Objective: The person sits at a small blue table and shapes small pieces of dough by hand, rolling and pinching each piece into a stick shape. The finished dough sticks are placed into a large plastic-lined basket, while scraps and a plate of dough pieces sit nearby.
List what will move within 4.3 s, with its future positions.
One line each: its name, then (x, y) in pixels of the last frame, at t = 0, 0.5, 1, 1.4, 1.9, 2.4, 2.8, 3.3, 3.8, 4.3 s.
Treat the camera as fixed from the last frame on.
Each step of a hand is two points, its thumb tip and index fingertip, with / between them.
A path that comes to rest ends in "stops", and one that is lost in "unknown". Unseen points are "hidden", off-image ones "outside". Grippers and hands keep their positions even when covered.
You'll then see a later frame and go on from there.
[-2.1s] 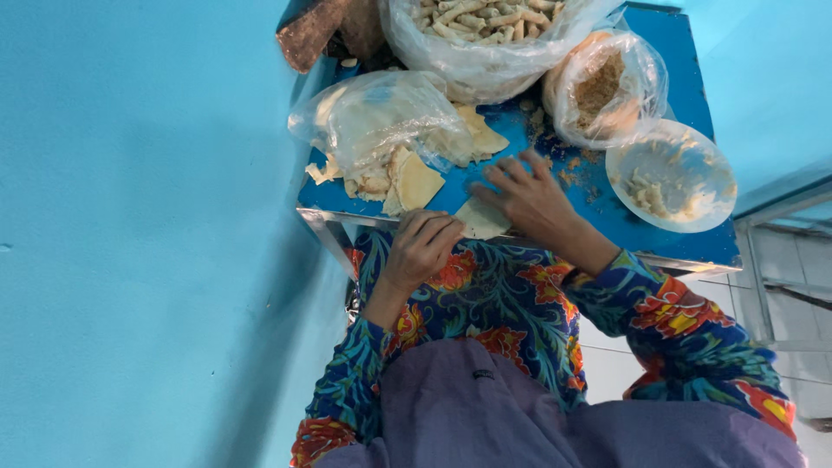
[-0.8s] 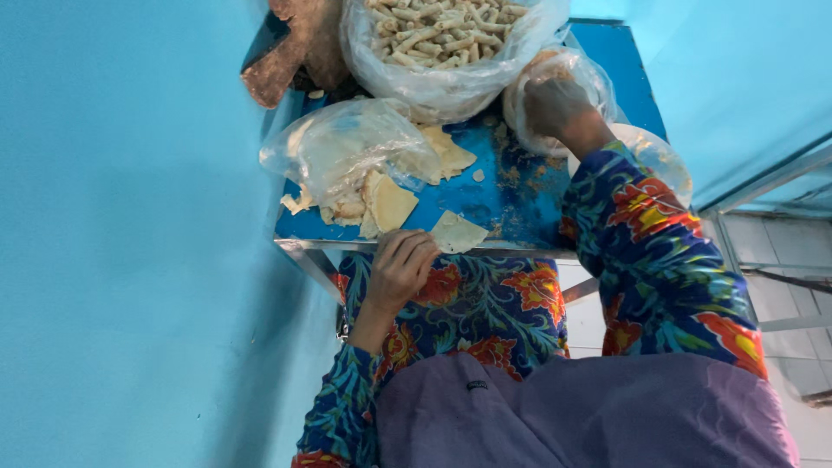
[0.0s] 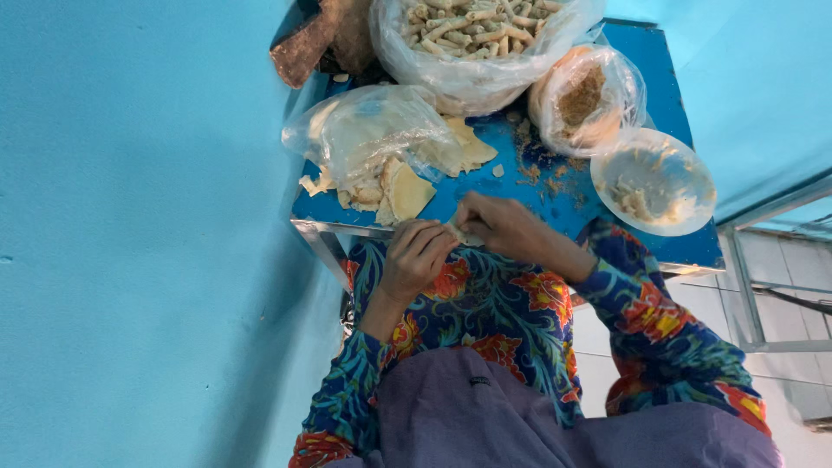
thin pale dough wrapper: (465, 234) (468, 223) (471, 225) (470, 224) (471, 220) (470, 216) (472, 211) (471, 210) (468, 210) (613, 75)
left hand: (458, 243)/(451, 235) (458, 240)/(450, 236) (451, 250)/(458, 239) (464, 249)/(462, 237) (470, 226)/(467, 220) (468, 223)/(465, 222) (467, 216)/(464, 217) (461, 221)/(464, 213) (475, 222)/(457, 185) (397, 218)/(392, 201)
right hand: (467, 230)/(467, 220) (501, 244)/(488, 229) (500, 244)/(484, 233) (490, 242)/(479, 213) (476, 229)/(467, 187) (481, 226)/(472, 189) (485, 226)/(479, 193) (489, 220)/(482, 187) (481, 232)/(475, 180) (614, 93)/(645, 84)

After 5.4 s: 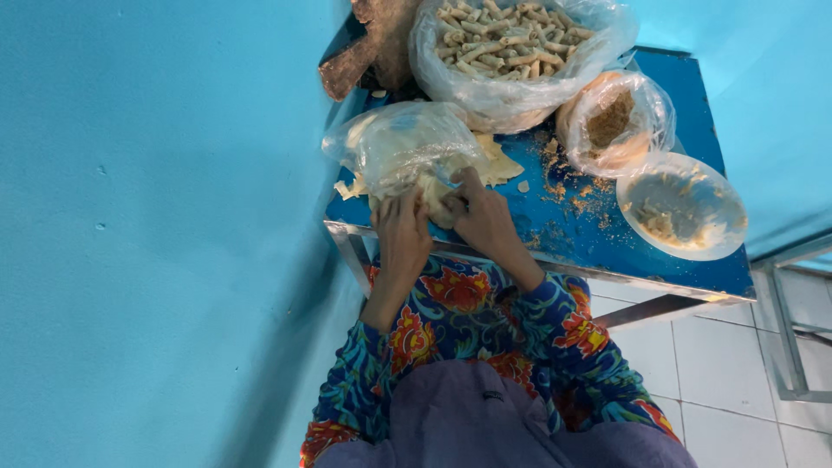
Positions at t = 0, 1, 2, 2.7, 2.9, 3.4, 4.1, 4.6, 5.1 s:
thin pale dough wrapper: (439, 203) (446, 204) (442, 208) (445, 208) (487, 188) (507, 223) (519, 216) (527, 221) (527, 221)
left hand: (424, 208)/(421, 188) (434, 200)/(430, 190) (433, 198)/(435, 195) (438, 202)/(431, 200) (420, 194)/(413, 184) (470, 234)/(468, 222) (510, 236)/(507, 229) stops
right hand: (448, 197)/(456, 177) (447, 200)/(465, 175) (448, 204)/(460, 177) (453, 203)/(462, 178) (510, 184)/(529, 165) (533, 206)/(545, 171) (538, 221)/(530, 196) (719, 275)/(705, 232) (713, 270)/(700, 245)

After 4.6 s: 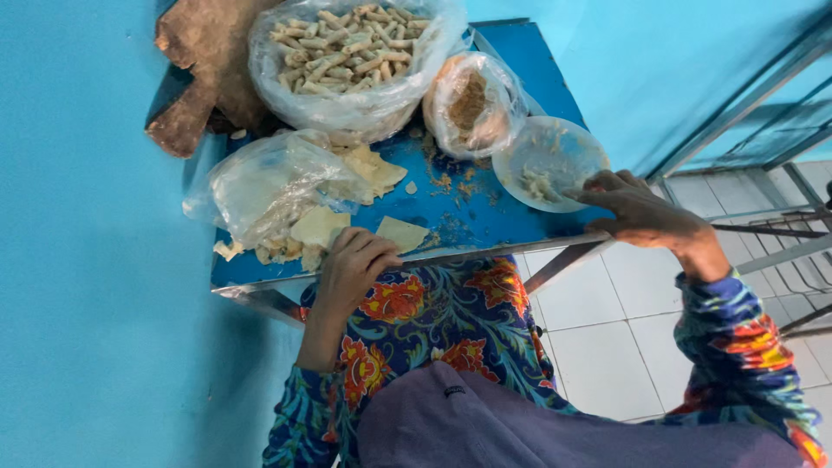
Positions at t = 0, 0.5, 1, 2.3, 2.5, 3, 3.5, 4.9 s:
thin pale dough wrapper: (402, 234) (402, 234) (392, 246) (391, 244) (391, 244) (391, 244) (382, 248) (383, 246)
left hand: (398, 259)/(390, 250) (392, 262)/(389, 254) (385, 276)/(383, 270) (382, 275)/(380, 266) (381, 274)/(376, 259) (356, 261)/(347, 253) (360, 261)/(348, 261) (371, 276)/(373, 260)
right hand: (587, 228)/(564, 192) (583, 223)/(567, 204) (423, 253)/(393, 230) (437, 118)/(432, 104) (428, 120)/(423, 81) (397, 188)/(404, 172) (403, 268)/(381, 258) (398, 258)/(382, 242)

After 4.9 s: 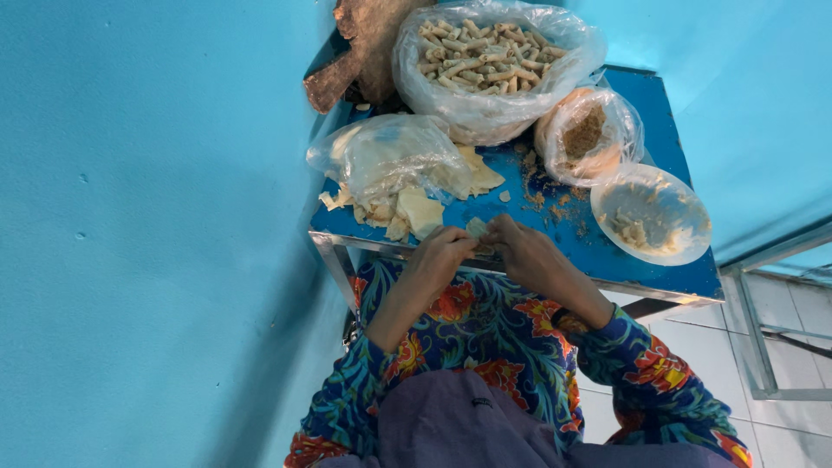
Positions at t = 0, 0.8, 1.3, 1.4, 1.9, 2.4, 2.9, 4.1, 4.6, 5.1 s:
left hand: (468, 256)/(475, 242) (481, 251)/(477, 245) (478, 236)/(473, 242) (478, 235)/(473, 242) (480, 248)/(477, 242) (481, 231)/(475, 233) (479, 230)/(475, 225) (478, 235)/(468, 198) (430, 232)/(427, 208) (426, 217)/(430, 202)
right hand: (502, 246)/(493, 227) (485, 238)/(491, 217) (488, 239)/(486, 219) (485, 238)/(484, 210) (498, 244)/(500, 222) (492, 237)/(494, 214) (503, 243)/(499, 214) (484, 256)/(484, 199) (495, 240)/(474, 199) (479, 229)/(481, 187)

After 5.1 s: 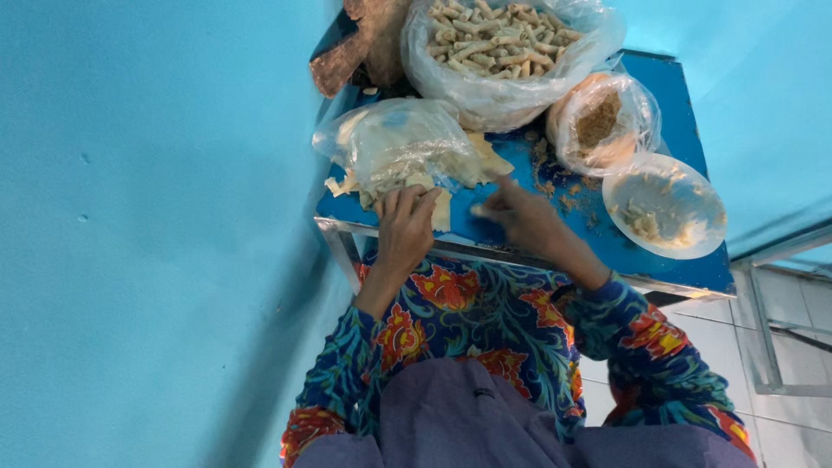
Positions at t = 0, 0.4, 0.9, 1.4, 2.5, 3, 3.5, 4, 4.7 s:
thin pale dough wrapper: (433, 205) (432, 207) (428, 208) (430, 203) (486, 215) (501, 215) (501, 215) (494, 215) (488, 217)
left hand: (433, 206)/(438, 190) (429, 207)/(432, 191) (417, 202)/(423, 186) (406, 190)/(412, 179) (477, 246)/(472, 228) (482, 242)/(480, 229) (484, 243)/(483, 229) (477, 246)/(475, 231) (471, 246)/(470, 232)
right hand: (488, 218)/(490, 175) (484, 198)/(489, 155) (503, 187)/(506, 136) (454, 185)/(464, 167) (518, 233)/(515, 202) (688, 263)/(672, 224) (682, 266)/(676, 243) (532, 220)/(495, 197) (504, 210)/(483, 199)

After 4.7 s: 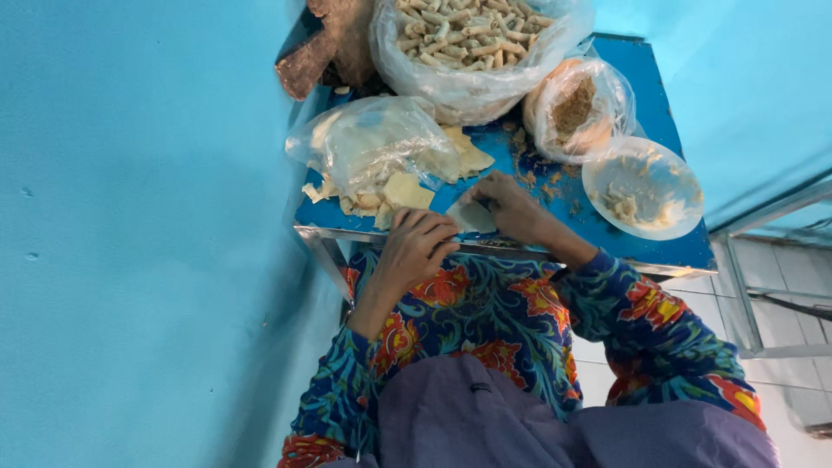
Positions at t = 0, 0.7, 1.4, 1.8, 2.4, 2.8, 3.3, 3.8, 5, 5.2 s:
left hand: (457, 247)/(454, 232) (455, 247)/(452, 234) (456, 246)/(452, 233) (455, 248)/(452, 236) (455, 244)/(452, 232) (451, 246)/(447, 233) (452, 249)/(447, 238) (452, 250)/(443, 240) (440, 225)/(431, 217) (436, 223)/(432, 219)
right hand: (487, 207)/(465, 197) (510, 200)/(491, 192) (490, 209)/(471, 197) (521, 229)/(505, 228) (553, 107)/(565, 95) (543, 123)/(545, 103) (483, 185)/(491, 167) (484, 249)/(465, 222) (497, 226)/(495, 204) (494, 223)/(493, 200)

